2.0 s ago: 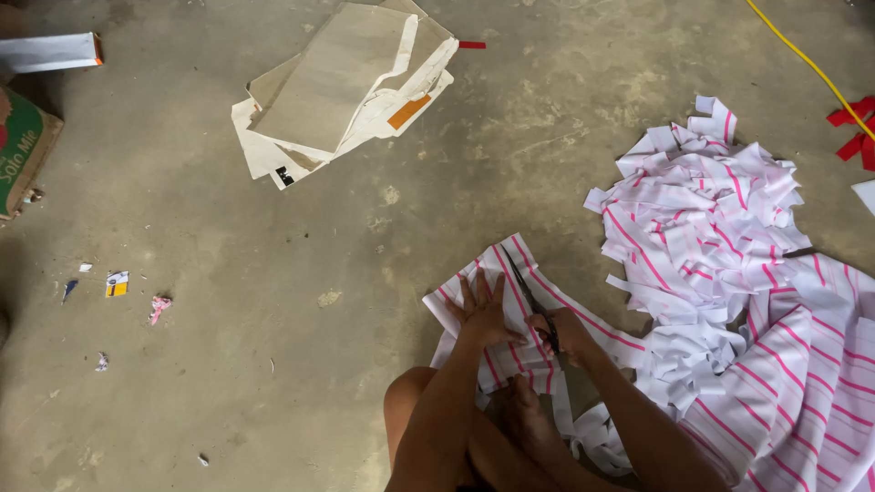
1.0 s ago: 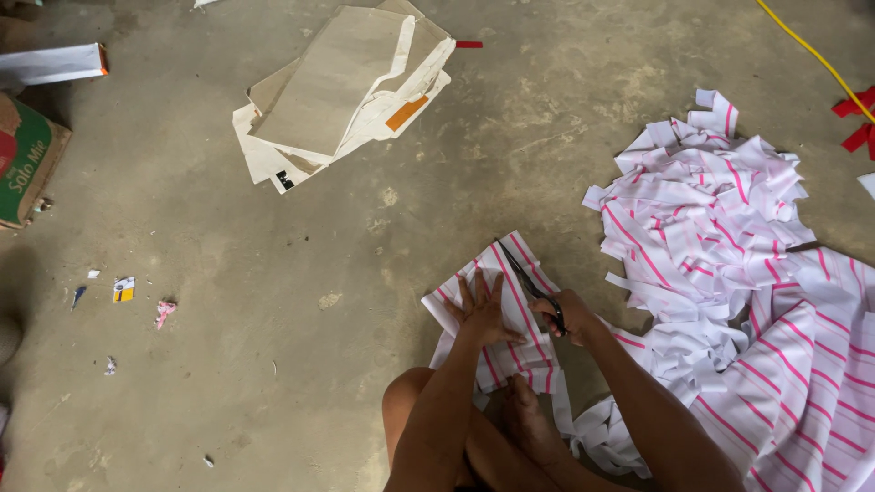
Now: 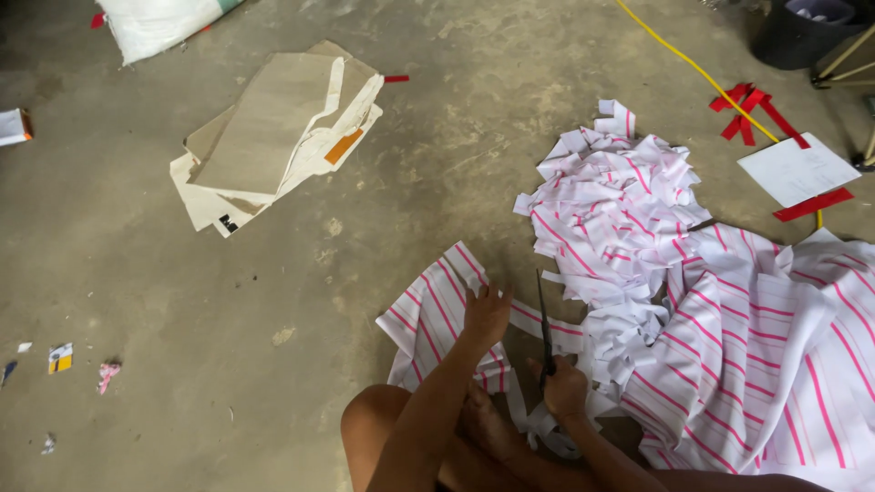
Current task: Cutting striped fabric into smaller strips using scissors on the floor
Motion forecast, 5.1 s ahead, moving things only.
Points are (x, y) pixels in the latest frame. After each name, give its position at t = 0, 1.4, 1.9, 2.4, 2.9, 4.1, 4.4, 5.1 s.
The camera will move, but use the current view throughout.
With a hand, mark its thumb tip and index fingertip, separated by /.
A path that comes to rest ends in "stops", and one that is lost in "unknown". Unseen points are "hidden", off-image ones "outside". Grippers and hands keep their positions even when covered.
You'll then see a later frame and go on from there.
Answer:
black scissors: (545, 338) (541, 335) (540, 334) (543, 336) (548, 334) (580, 315) (545, 380) (534, 365)
small pink-striped fabric panel: (443, 317) (448, 321) (475, 297) (449, 287) stops
left hand: (501, 304)/(509, 280) (464, 298)/(472, 283) (434, 288)/(434, 273) (470, 328)/(477, 318) (532, 350)/(545, 340) (477, 322)/(469, 306) (495, 348)/(458, 292) (498, 351)/(458, 292)
right hand: (530, 361)/(548, 372) (527, 362)/(546, 371) (527, 362)/(546, 370) (527, 362)/(549, 373) (549, 364)/(550, 366) (570, 348)/(590, 358) (532, 400)/(551, 420) (522, 384)/(543, 404)

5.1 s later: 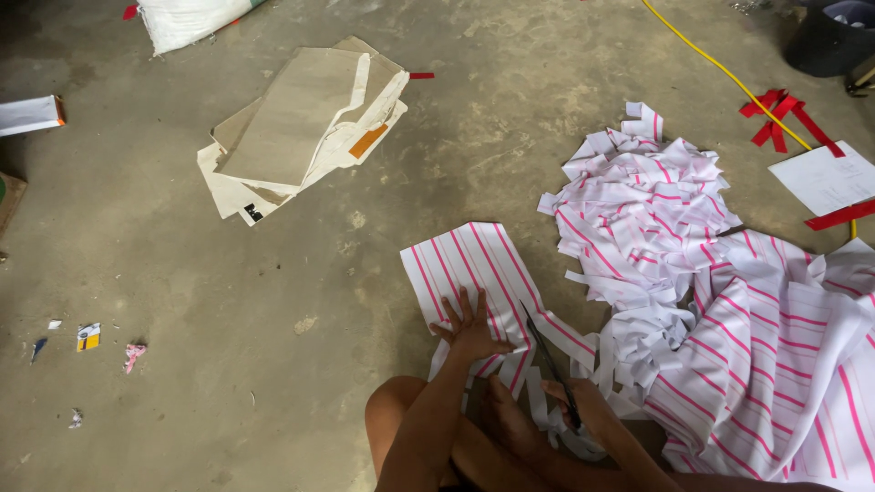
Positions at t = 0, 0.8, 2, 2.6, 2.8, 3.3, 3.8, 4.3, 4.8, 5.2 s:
black scissors: (554, 365) (544, 355) (531, 323) (525, 309) (523, 308) (515, 289) (510, 277) (508, 270) (504, 262) (506, 262)
right hand: (542, 383)/(562, 404) (533, 375)/(550, 391) (520, 344)/(534, 357) (514, 324)/(527, 337) (513, 322)/(525, 333) (504, 301)/(516, 315) (499, 289)/(511, 302) (498, 282)/(509, 293) (494, 273)/(506, 284) (496, 271)/(506, 281)

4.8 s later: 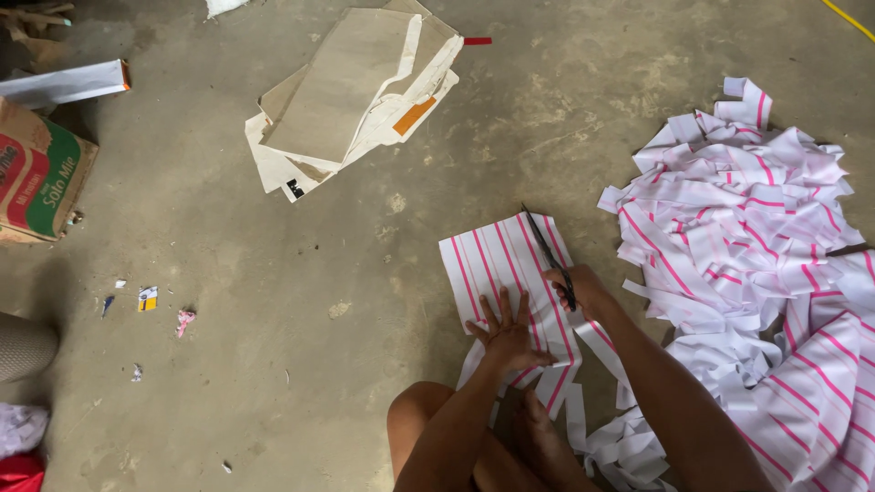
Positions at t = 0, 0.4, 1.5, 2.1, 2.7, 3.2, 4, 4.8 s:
black scissors: (554, 262) (555, 262) (652, 349) (658, 356) (655, 351) (652, 347) (652, 347) (610, 420)
pink-striped fabric strip: hidden (595, 335) (595, 335) (589, 312) (753, 251) (754, 329) stops
left hand: (554, 364)/(523, 293) (555, 364)/(523, 293) (575, 341)/(571, 300) (579, 293)/(579, 289) (645, 300)/(651, 286) (568, 361)/(573, 351) (534, 347)/(518, 307) (546, 355)/(517, 302)
right hand: (541, 273)/(553, 286) (543, 271)/(554, 283) (623, 367)/(634, 394) (624, 366)/(632, 395) (625, 367)/(632, 392) (629, 371)/(633, 386) (637, 371)/(636, 392) (600, 444)/(624, 469)

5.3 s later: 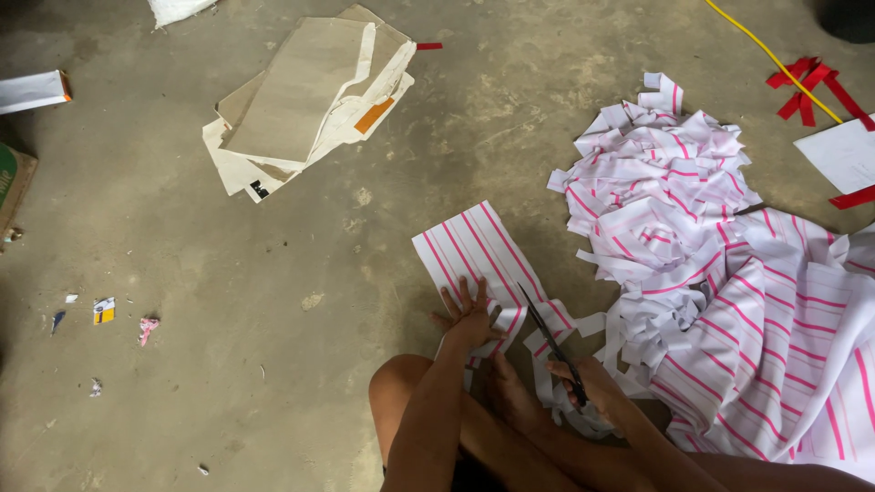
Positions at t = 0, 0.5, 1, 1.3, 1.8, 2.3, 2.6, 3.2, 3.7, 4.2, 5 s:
black scissors: (556, 348) (552, 342) (547, 332) (545, 328) (537, 312) (534, 315) (532, 308) (536, 315) (523, 297) (515, 277) (507, 266)
left hand: (510, 338)/(481, 279) (508, 338)/(481, 279) (508, 337)/(481, 279) (507, 339)/(480, 279) (507, 338)/(481, 278) (495, 287)/(465, 243) stops
right hand: (545, 364)/(565, 383) (549, 364)/(560, 378) (533, 342)/(550, 358) (537, 347)/(552, 357) (535, 332)/(542, 338) (528, 335)/(541, 345) (521, 319)/(537, 332) (530, 335)/(547, 347) (513, 310)/(529, 323) (503, 289)/(519, 303) (495, 279)/(510, 291)

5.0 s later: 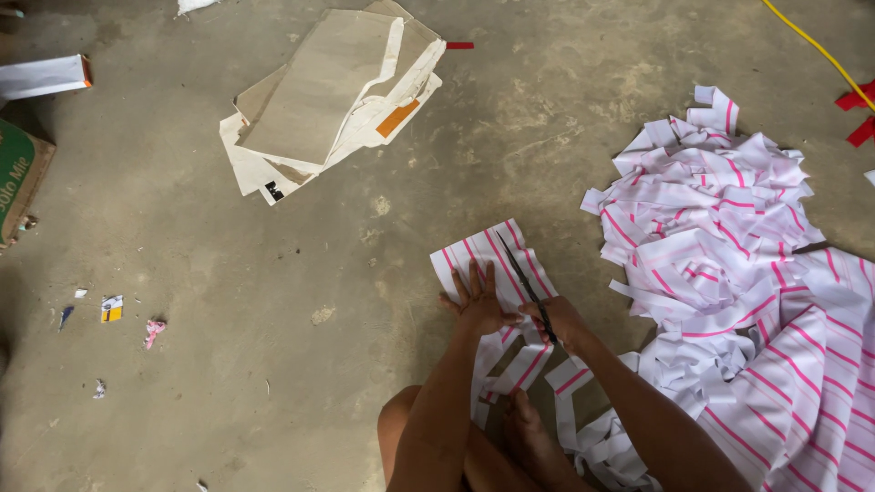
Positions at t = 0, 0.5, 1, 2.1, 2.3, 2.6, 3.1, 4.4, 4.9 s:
black scissors: (532, 294) (530, 291) (527, 283) (615, 332) (618, 332) (621, 332) (623, 340) (619, 330) (629, 335)
pink-striped fabric strip: hidden hidden (572, 338) (572, 338) (572, 338) (571, 322) (612, 289) hidden hidden
left hand: (522, 319)/(489, 263) (522, 320)/(489, 263) (525, 320)/(489, 264) (515, 321)/(487, 263) (547, 306)/(530, 256) (585, 364)/(579, 341) (653, 265)/(657, 251) (520, 376)/(529, 365) (505, 333)/(506, 326)
right hand: (518, 306)/(534, 321) (516, 304)/(529, 318) (515, 293)/(527, 304) (624, 368)/(625, 374) (627, 372)/(625, 371) (627, 369)/(626, 368) (612, 361)/(627, 377) (616, 361)/(629, 378) (627, 366)/(625, 372)

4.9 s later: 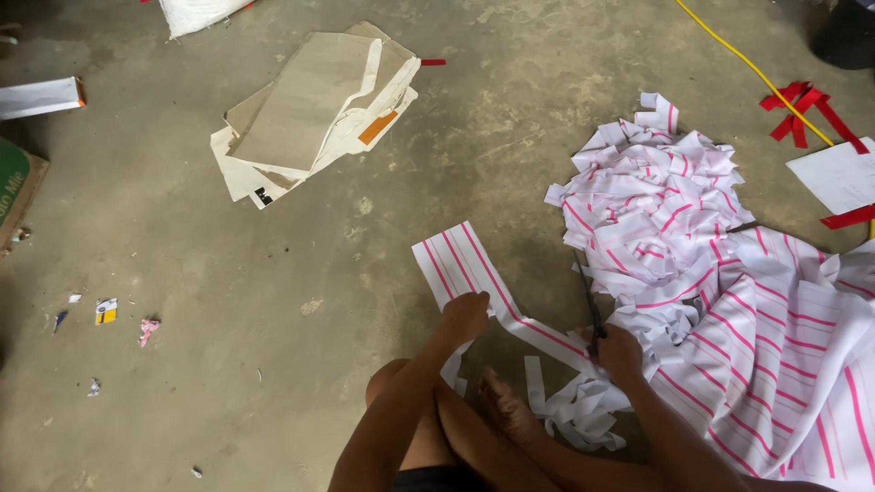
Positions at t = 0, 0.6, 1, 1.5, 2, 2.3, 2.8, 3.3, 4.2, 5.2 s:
black scissors: (593, 310) (539, 377) (534, 375) (522, 357) (521, 357) (523, 364) (510, 342) (507, 333) (491, 307) (483, 284)
left hand: (484, 316)/(484, 310) (481, 324)/(454, 276) (486, 334)/(453, 281) (486, 333)/(453, 281) (486, 333)/(454, 281) (487, 333)/(453, 281) (486, 335)/(452, 281) (486, 335)/(452, 281) stops
right hand: (592, 337)/(592, 345) (532, 402)/(554, 416) (522, 390)/(534, 412) (513, 376)/(525, 393) (508, 369)/(522, 382) (516, 383)/(533, 404) (500, 360)/(513, 377) (497, 350)/(512, 364) (479, 323)/(494, 336) (473, 297)/(484, 306)

